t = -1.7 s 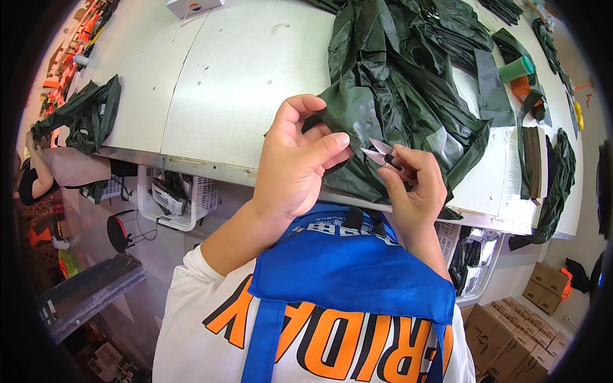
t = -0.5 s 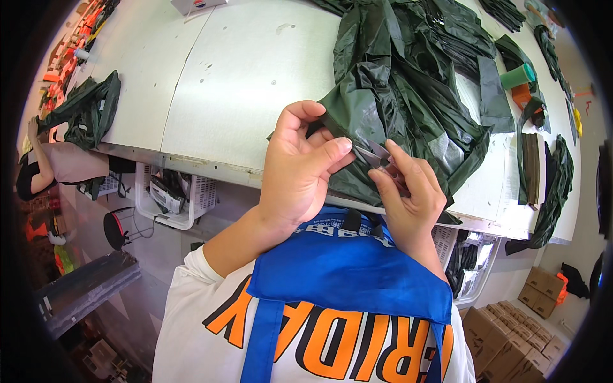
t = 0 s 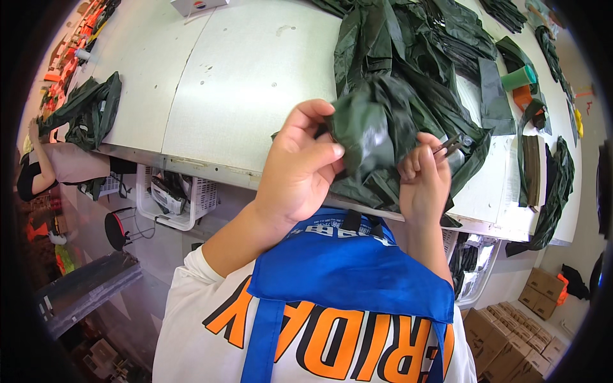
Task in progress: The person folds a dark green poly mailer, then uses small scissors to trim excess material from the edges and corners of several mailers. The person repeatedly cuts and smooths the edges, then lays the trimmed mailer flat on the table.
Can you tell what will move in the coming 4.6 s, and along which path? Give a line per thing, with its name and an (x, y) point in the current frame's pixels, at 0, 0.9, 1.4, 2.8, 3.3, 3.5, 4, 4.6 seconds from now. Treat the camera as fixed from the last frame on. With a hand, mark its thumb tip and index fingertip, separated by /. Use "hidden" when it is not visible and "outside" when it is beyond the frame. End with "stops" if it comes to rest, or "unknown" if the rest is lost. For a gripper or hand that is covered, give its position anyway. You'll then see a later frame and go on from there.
dark green waterproof jacket: (397, 105) (376, 102) (367, 96) (372, 123) (368, 123) (367, 129) (366, 130) (361, 130)
small thread scissors: (443, 147) (404, 140) (433, 110) (405, 133) (437, 153) (386, 147) (423, 182) (398, 151)
left hand: (341, 146)/(329, 106) (308, 128)/(318, 111) (318, 146)/(311, 88) (321, 129)/(315, 100) (297, 142)/(296, 117) (333, 151)/(333, 136) (327, 164)/(330, 150) (307, 145)/(302, 145)
right hand: (425, 145)/(419, 137) (372, 149)/(393, 149) (377, 122)/(408, 131) (397, 134)/(408, 130) (429, 152)/(439, 147) (396, 150)/(390, 136) (411, 171)/(413, 166) (397, 150)/(404, 147)

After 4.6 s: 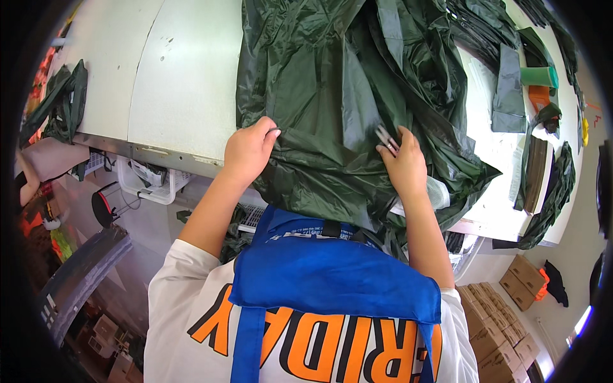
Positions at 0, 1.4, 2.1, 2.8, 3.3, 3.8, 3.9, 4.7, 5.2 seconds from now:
dark green waterproof jacket: (345, 115) (336, 84) (338, 75) (352, 46) (344, 50) (339, 51) (335, 53) (315, 21) (311, 69)
small thread scissors: (389, 142) hidden (460, 80) (426, 127) (458, 102) (418, 104) (439, 63) (452, 107) (460, 151)
left hand: (277, 132)/(271, 131) (340, 62)/(349, 61) (303, 53)/(307, 39) (339, 102)/(337, 44) (354, 108)/(387, 95) (355, 107)/(387, 96) (352, 110)/(382, 99) (369, 92)/(372, 38) (373, 162)/(368, 121)
right hand: (388, 141)/(397, 138) (398, 160)/(395, 150) (433, 75)/(436, 68) (402, 109)/(395, 94) (439, 105)/(446, 88) (416, 107)/(425, 95) (432, 71)/(436, 71) (407, 154)/(396, 145) (411, 163)/(410, 140)

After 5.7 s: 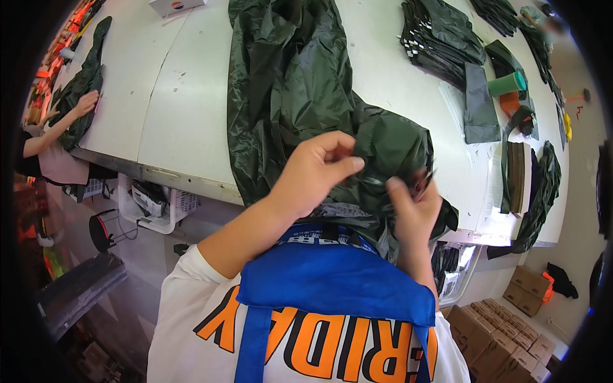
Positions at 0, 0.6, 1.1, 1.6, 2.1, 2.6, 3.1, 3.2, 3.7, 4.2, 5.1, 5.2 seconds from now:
dark green waterproof jacket: (306, 115) (316, 116) (314, 111) (319, 115) (319, 113) (318, 108) (338, 83) (319, 87) (326, 119) (349, 126) (345, 142) (346, 140)
small thread scissors: (421, 181) (426, 187) (442, 180) (411, 187) (439, 174) (464, 163) (463, 177) (446, 191) (413, 171) (431, 155) (450, 139) (447, 137)
left hand: (358, 165)/(361, 153) (375, 167)/(373, 160) (371, 158)/(372, 150) (377, 167)/(380, 159) (362, 159)/(388, 150) (360, 187)/(394, 183) (357, 165)/(359, 127) (365, 163)/(361, 131) (189, 11)/(192, 2) (280, 145)/(270, 135) (207, 123)/(192, 113) (204, 126)/(193, 117)
right hand: (393, 177)/(404, 160) (415, 180)/(433, 162) (445, 187)/(431, 165) (398, 196)/(413, 183) (425, 160)/(403, 156) (418, 156)/(432, 155) (424, 177)/(430, 169) (425, 178)/(429, 170) (395, 181)/(423, 151) (459, 138)/(461, 133) (465, 138)/(464, 134) (453, 139)/(456, 136)

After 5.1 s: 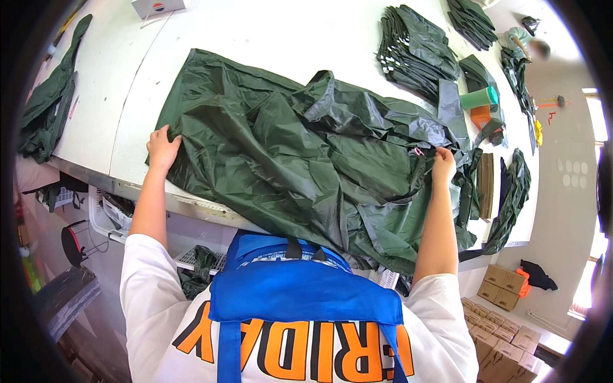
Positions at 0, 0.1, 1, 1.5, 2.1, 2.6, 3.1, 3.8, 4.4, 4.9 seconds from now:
dark green waterproof jacket: (316, 158) (316, 156) (233, 169) (203, 177) (236, 159) (224, 153) (224, 167) (225, 162) (245, 161) (253, 149)
small thread scissors: (420, 152) (416, 151) (329, 88) (239, 200) (226, 252) hidden hidden hidden hidden hidden
left hand: (178, 136)/(163, 124) (175, 139)/(164, 129) (178, 184)/(172, 181) (178, 204)/(173, 208) (181, 168)/(160, 146) (163, 175)/(157, 151) (210, 203)/(199, 177) (201, 203)/(182, 164) (171, 228)/(176, 217) (196, 111)/(186, 108)
right hand: (434, 152)/(434, 148) (422, 152)/(425, 149) (316, 116)/(313, 81) (226, 181)/(214, 179) (224, 243)/(219, 241) (226, 196)/(208, 193) (231, 163)/(224, 153) (267, 215)/(247, 203) (259, 125)/(255, 116) (261, 133)/(261, 116)

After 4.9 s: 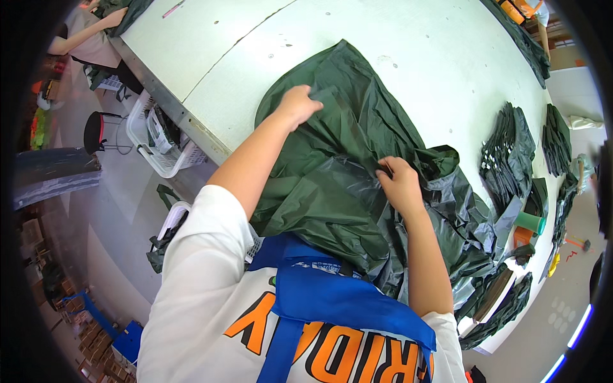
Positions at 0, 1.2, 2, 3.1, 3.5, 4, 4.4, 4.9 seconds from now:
dark green waterproof jacket: (359, 177) (406, 200) (387, 208) (411, 212) (406, 213) (406, 214) (406, 215) (404, 207)
small thread scissors: hidden hidden hidden (395, 277) (403, 258) (410, 250) (409, 251) (398, 246)
left hand: (321, 103)/(310, 92) (394, 134)/(418, 117) (321, 188)/(331, 181) (392, 224)/(387, 216) (379, 218)/(384, 196) (386, 246)/(387, 240) (389, 249)/(387, 242) (384, 244)/(381, 241)
right hand: (377, 170)/(385, 154) (529, 150)/(522, 139) (411, 228)/(420, 220) (394, 272)/(400, 262) (389, 264)/(397, 255) (393, 252)/(391, 244) (394, 252)/(394, 244) (401, 245)/(403, 237)

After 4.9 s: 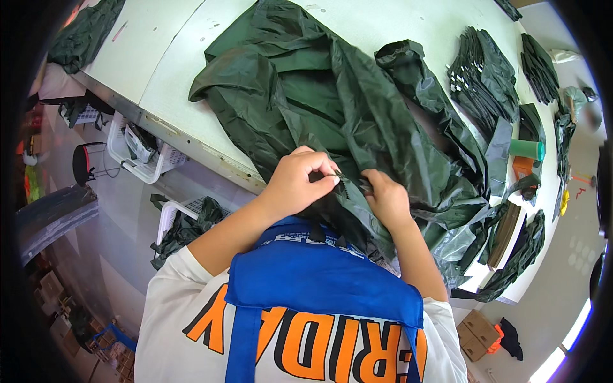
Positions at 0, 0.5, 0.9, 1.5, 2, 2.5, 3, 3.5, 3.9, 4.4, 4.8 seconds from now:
dark green waterproof jacket: (354, 139) (332, 138) (330, 129) (340, 130) (344, 136) (347, 140) (347, 138) (381, 155) (390, 164) (407, 174) (367, 152)
small thread scissors: (366, 187) (343, 121) (367, 118) (386, 140) (399, 157) (390, 168) (392, 166) (422, 208) (386, 205) hidden hidden
left hand: (334, 180)/(329, 177) (338, 185)/(338, 180) (373, 179)/(379, 173) (367, 172)/(364, 168) (363, 176)/(362, 171) (364, 188)/(366, 182) (371, 205)/(368, 195) (366, 168)/(371, 160) (362, 172)/(370, 156) (351, 63)/(361, 39) (211, 19)/(208, 10)
right hand: (370, 185)/(369, 175) (356, 119)/(349, 115) (368, 125)/(364, 119) (381, 156)/(370, 142) (387, 169)/(390, 157) (380, 184)/(387, 166) (380, 171)/(395, 159) (407, 198)/(412, 195) (372, 198)/(371, 196) (437, 239)/(437, 246) (432, 245)/(431, 251)

